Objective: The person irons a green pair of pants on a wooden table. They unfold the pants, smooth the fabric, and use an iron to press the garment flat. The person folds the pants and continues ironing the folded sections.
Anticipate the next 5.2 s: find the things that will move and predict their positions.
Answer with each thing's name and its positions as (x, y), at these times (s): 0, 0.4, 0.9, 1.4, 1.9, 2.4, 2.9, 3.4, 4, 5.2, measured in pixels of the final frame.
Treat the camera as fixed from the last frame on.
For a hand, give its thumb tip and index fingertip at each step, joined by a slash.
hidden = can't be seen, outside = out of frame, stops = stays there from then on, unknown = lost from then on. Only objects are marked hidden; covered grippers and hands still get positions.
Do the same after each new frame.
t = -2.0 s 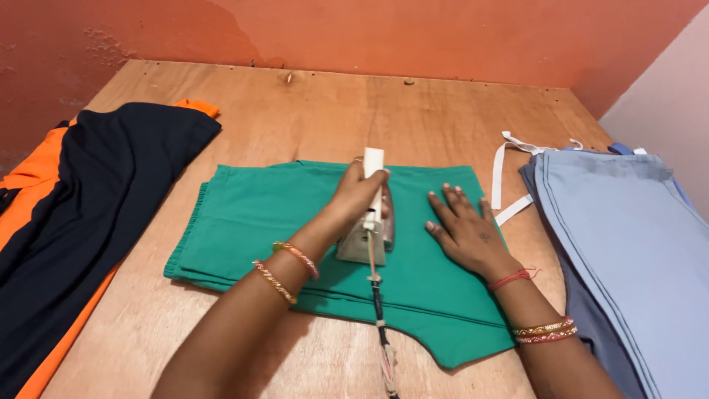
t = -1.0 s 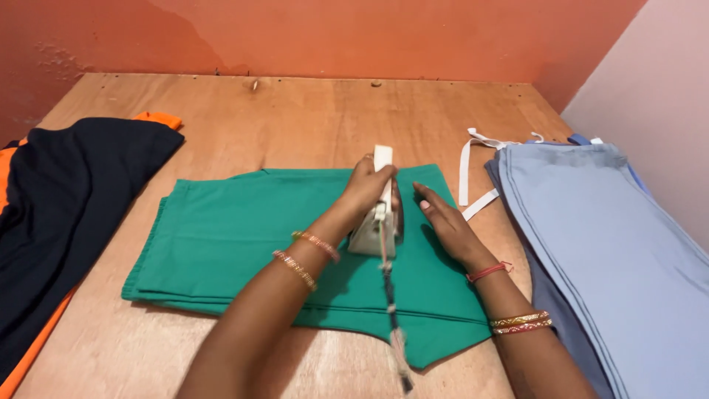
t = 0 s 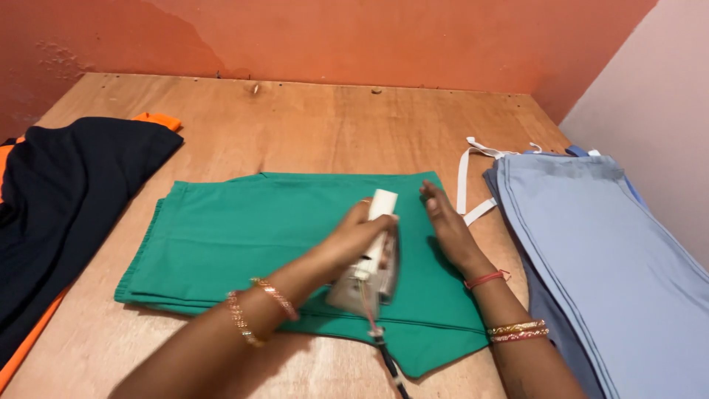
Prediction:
white and silver clothes iron: (369, 260) (304, 239) (231, 237) (199, 236) (186, 250) (333, 239) (335, 235) (303, 243) (277, 269) (399, 235)
left hand: (393, 217)/(391, 215) (323, 193)/(321, 205) (242, 190)/(241, 192) (212, 196)/(208, 199) (196, 197)/(195, 210) (323, 195)/(326, 196) (231, 219)/(214, 190) (206, 204)/(214, 187) (176, 192)/(211, 184) (259, 213)/(245, 178)
right hand: (432, 202)/(425, 184) (411, 219)/(408, 199) (411, 221)/(408, 202) (411, 222)/(407, 204) (408, 220)/(406, 201) (410, 219)/(408, 201) (408, 211)/(394, 193) (310, 249)/(298, 203) (290, 267)/(263, 229) (413, 239)/(402, 198)

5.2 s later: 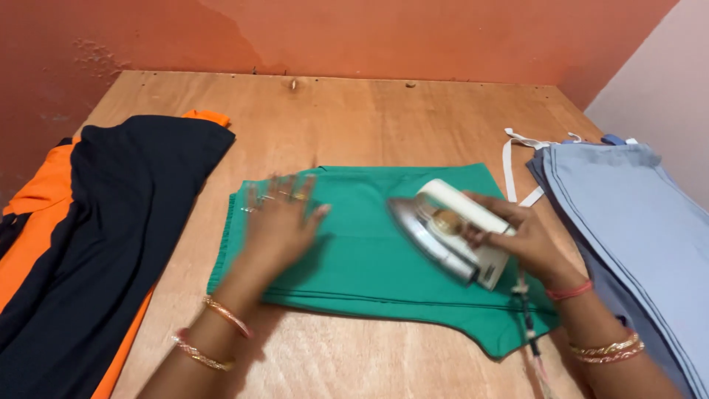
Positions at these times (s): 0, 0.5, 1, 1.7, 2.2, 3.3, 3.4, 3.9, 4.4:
white and silver clothes iron: (452, 233) (502, 214) (527, 317) outside outside (351, 376) (351, 376) (351, 376) (345, 380)
folded green pants: (374, 246) (374, 246) (374, 246) (374, 246) (374, 246) (399, 252) (409, 253) (393, 227) (392, 239)
left hand: (326, 210)/(309, 176) (362, 250)/(348, 212) (358, 253)/(346, 215) (359, 251)/(346, 214) (359, 250)/(347, 213) (230, 266)/(240, 240) (223, 236)/(236, 208) (228, 155)/(214, 141) (298, 196)/(288, 167)
right hand: (480, 237)/(465, 197) (515, 209)/(524, 177) (567, 332)/(560, 281) outside/(584, 371) outside/(363, 368) (547, 267)/(527, 251) (559, 249)/(548, 234) (556, 162)/(560, 167) (419, 240)/(423, 198)

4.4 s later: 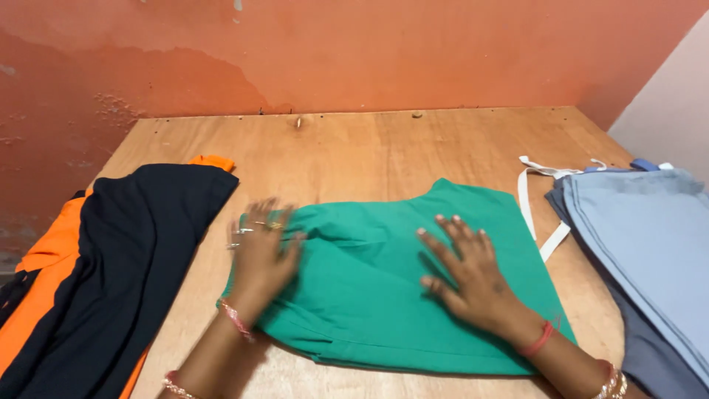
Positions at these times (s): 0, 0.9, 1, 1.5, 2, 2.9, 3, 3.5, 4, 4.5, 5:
white and silver clothes iron: outside outside outside (436, 288) (400, 220) (384, 281) (380, 283) (384, 273) (441, 280) (479, 247) (513, 300)
folded green pants: (397, 283) (389, 301) stops
left hand: (300, 238)/(289, 209) (353, 278)/(348, 255) (351, 278)/(344, 272) (360, 288)/(328, 303) (341, 255)/(331, 255) (315, 251)/(301, 221) (313, 249)/(304, 222) (332, 260)/(325, 233) (348, 254)/(337, 234) (405, 260)/(394, 226) (403, 258)/(392, 224)
right hand: (427, 278)/(428, 233) outside outside (447, 298)/(434, 242) (399, 214)/(396, 177) (397, 287)/(365, 222) (390, 286)/(359, 221) (383, 276)/(375, 211) (448, 284)/(427, 224) (475, 234)/(478, 190) (519, 289)/(506, 229)

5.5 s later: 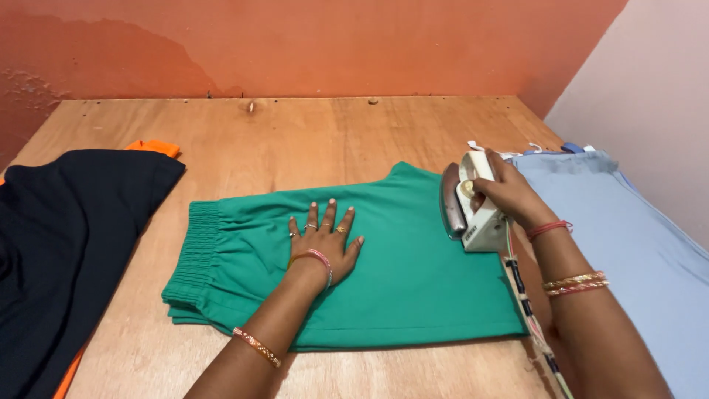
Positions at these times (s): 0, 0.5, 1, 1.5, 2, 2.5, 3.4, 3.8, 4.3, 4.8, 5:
white and silver clothes iron: (473, 203) (508, 249) (479, 248) (441, 191) (439, 236) (391, 251) (397, 274) (382, 291) (503, 378) outside outside
right hand: (473, 182)/(480, 149) (509, 227)/(517, 191) (481, 238)/(466, 195) (436, 170)/(441, 139) (438, 225)/(431, 183) (402, 244)/(372, 205) (420, 275)/(372, 241) (408, 291)/(354, 255) (554, 385)/(484, 342) (519, 299)/(461, 266) (520, 280)/(486, 256)

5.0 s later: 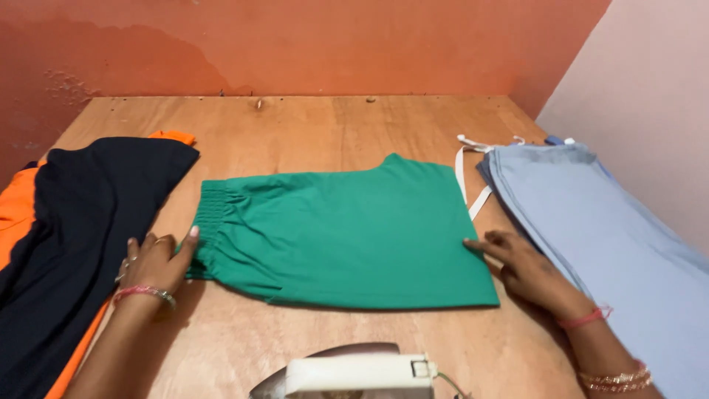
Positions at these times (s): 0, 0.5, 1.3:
left hand: (197, 231)/(171, 241) (204, 244)/(180, 247) (218, 241)/(211, 239)
right hand: (495, 261)/(463, 240) (484, 271)/(457, 249) (478, 271)/(458, 251)

